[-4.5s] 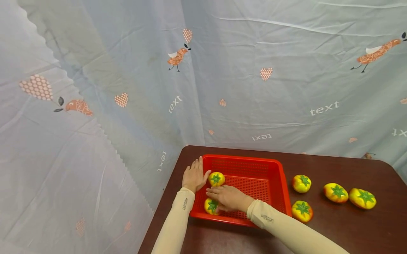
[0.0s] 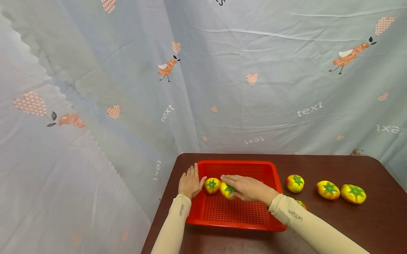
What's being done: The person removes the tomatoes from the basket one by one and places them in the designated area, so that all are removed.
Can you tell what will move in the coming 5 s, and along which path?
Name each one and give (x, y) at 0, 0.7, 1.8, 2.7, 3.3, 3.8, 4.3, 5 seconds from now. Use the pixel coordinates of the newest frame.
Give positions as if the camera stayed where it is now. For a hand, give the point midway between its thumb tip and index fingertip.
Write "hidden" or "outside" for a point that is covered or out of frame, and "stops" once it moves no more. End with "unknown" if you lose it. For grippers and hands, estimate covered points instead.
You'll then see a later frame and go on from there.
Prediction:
yellow-red tomato with green top: (228, 189) (239, 184) (275, 171) (313, 184) (322, 197) (322, 207) stops
right hand: (217, 187) (228, 183) (263, 169) (301, 181) (307, 194) (309, 204) stops

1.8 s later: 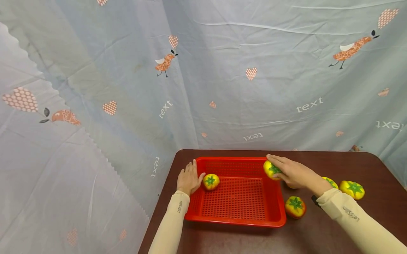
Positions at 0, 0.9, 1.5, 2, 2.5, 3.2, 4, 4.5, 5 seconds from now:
yellow-red tomato with green top: (272, 169) (311, 182) (320, 194) (321, 204) (322, 207) stops
right hand: (261, 166) (300, 178) (305, 191) (307, 201) (308, 204) (306, 202) (306, 204) (304, 191) (289, 174)

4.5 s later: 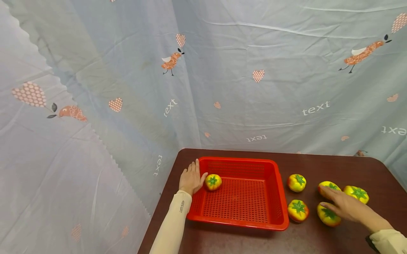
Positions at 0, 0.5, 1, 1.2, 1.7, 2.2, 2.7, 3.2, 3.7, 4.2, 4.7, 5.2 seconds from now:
right hand: (309, 195) (294, 178) (264, 165) (256, 164) (239, 164) (223, 170) (211, 175) (206, 179) (203, 183) (202, 181) (203, 178) (205, 178)

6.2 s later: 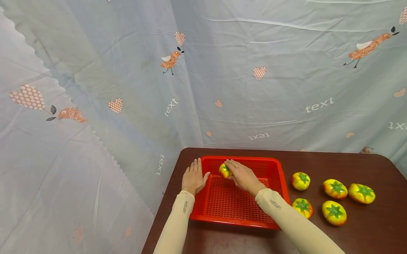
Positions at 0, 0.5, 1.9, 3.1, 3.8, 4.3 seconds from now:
yellow-red tomato with green top: (226, 170) (238, 167) (262, 161) (307, 159) (339, 172) (362, 196)
right hand: (218, 170) (229, 165) (251, 161) (293, 160) (326, 172) (348, 190)

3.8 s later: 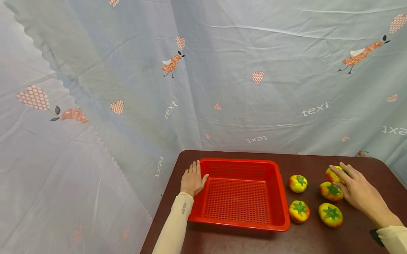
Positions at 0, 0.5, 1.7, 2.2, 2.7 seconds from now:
yellow-red tomato with green top: (335, 174) (357, 198) (355, 215) stops
right hand: (322, 174) (344, 192) (341, 211) stops

